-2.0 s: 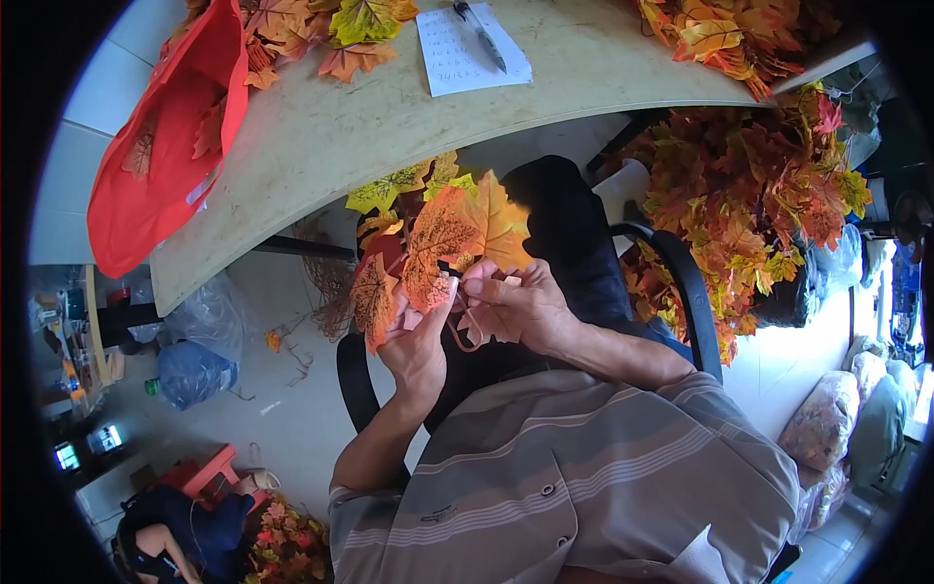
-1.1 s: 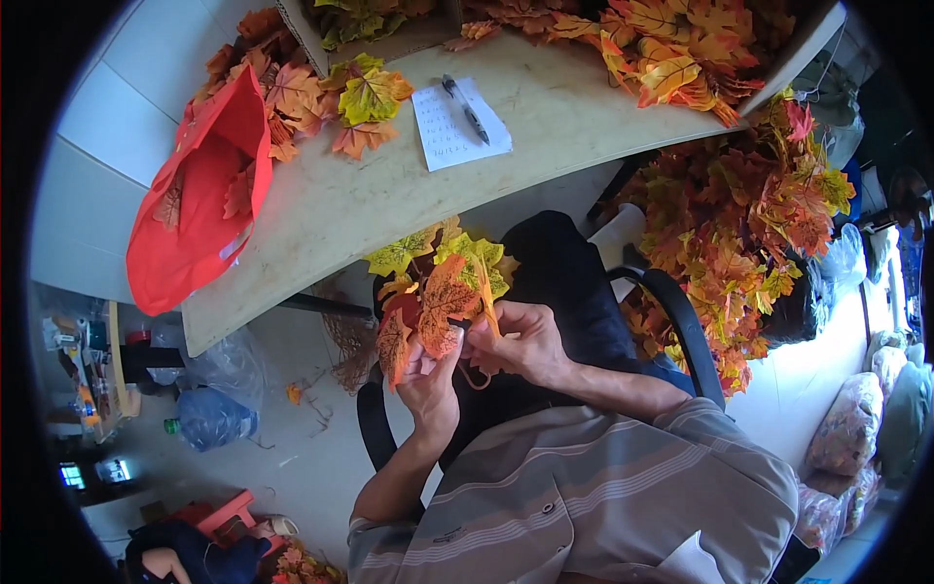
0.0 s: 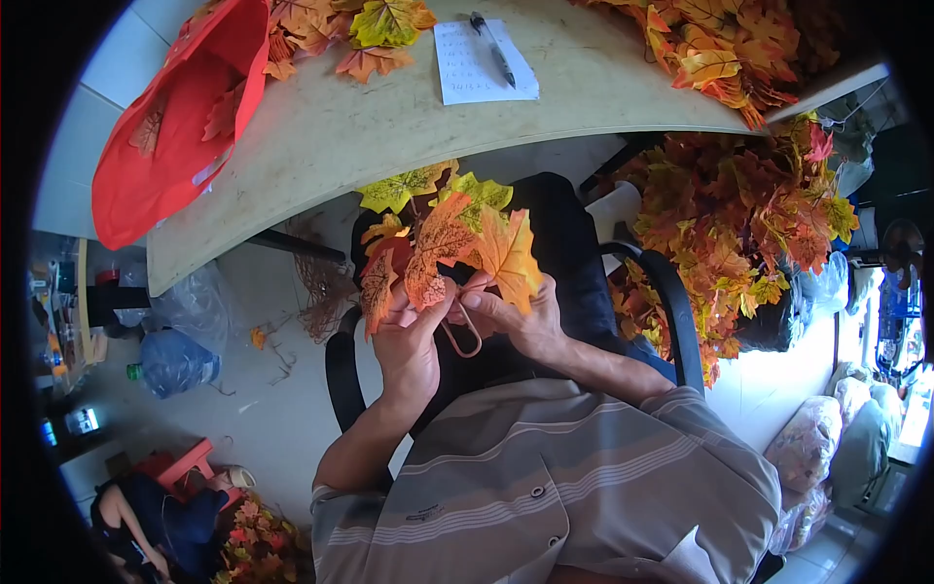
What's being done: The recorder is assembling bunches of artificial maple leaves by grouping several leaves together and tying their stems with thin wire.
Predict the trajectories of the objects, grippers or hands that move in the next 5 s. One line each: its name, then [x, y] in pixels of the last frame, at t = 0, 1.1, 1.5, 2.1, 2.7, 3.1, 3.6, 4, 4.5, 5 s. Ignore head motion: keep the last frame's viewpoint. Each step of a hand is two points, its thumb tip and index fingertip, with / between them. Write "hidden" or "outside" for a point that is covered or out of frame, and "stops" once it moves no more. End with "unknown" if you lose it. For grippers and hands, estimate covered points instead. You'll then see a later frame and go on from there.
bunch of orange and yellow artificial maple leaves: [444, 244] [446, 251] [447, 251] [450, 252] [449, 248] [450, 251] [450, 251] [449, 251] [470, 234] [519, 223]
left hand: [445, 295]/[440, 278] [447, 296]/[438, 276] [450, 299]/[442, 276] [455, 301]/[443, 276] [449, 295]/[442, 274] [455, 296]/[445, 272] [452, 290]/[446, 274] [453, 289]/[451, 278] [485, 277]/[475, 255] [524, 271]/[520, 258]
right hand: [472, 298]/[468, 294] [477, 292]/[476, 287] [477, 290]/[476, 289] [479, 292]/[478, 287] [477, 295]/[471, 292] [478, 290]/[471, 290] [482, 288]/[474, 286] [480, 293]/[475, 288] [509, 280]/[507, 274] [552, 271]/[543, 268]

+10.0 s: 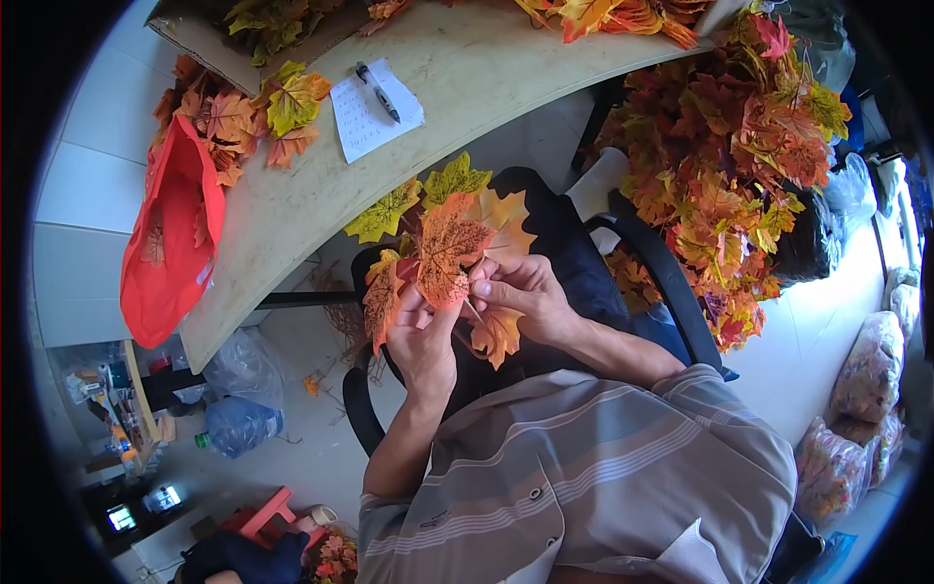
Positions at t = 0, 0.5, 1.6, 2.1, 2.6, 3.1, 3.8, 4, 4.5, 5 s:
bunch of orange and yellow artificial maple leaves: [441, 251] [443, 246] [433, 251] [435, 251] [426, 250] [430, 245] [394, 259] [384, 260] stops
yellow-green artificial maple leaf sprig: [293, 101] [293, 101] [293, 101] [293, 101] [293, 101] [293, 101] [293, 101] [300, 100] [301, 78] [300, 62]
left hand: [455, 292]/[451, 277] [460, 294]/[454, 273] [442, 278]/[448, 272] [452, 294]/[454, 287] [433, 294]/[450, 294] [459, 316]/[453, 312] [422, 314]/[424, 312] [399, 302]/[402, 302] stops
right hand: [482, 285]/[473, 289] [479, 290]/[475, 292] [479, 290]/[475, 274] [475, 299]/[471, 286] [469, 261]/[466, 249] [464, 277]/[464, 262] [309, 106]/[313, 96] [288, 82]/[298, 75] [287, 37]/[288, 38] [282, 31]/[285, 24]

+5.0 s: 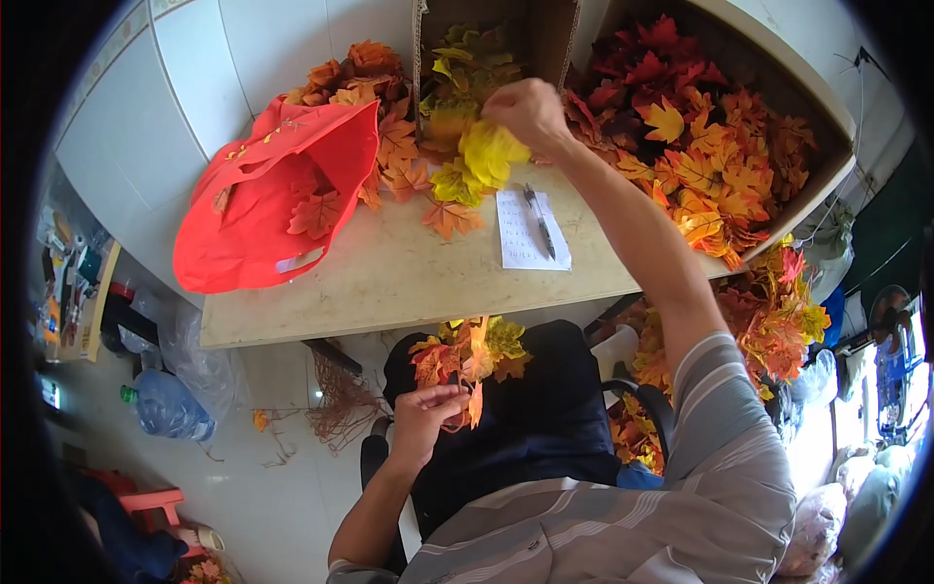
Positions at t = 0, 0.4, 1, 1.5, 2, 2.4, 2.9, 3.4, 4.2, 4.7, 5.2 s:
bunch of orange and yellow artificial maple leaves: [463, 355] [465, 350] [464, 359] [492, 342] [487, 339] [493, 346] [493, 348] stops
yellow-green artificial maple leaf sprig: [487, 149] [479, 122] [527, 356] [515, 373] [510, 392] [498, 395] [507, 411] [508, 413] [508, 410] [509, 408] [517, 406]
left hand: [462, 399]/[463, 391] [457, 393]/[459, 386] [451, 392]/[461, 384] [473, 399]/[470, 387] [481, 398]/[479, 388] [471, 400]/[472, 390] [488, 411]/[483, 399] stops
right hand: [489, 110]/[490, 106] [501, 95]/[503, 89] [534, 387]/[534, 378] [507, 417]/[508, 402] [514, 414]/[512, 405] [512, 430]/[515, 421] [514, 421]/[508, 419] [512, 419]/[509, 418] [507, 420]/[506, 415] [515, 415]/[508, 415] [517, 415]/[513, 411]

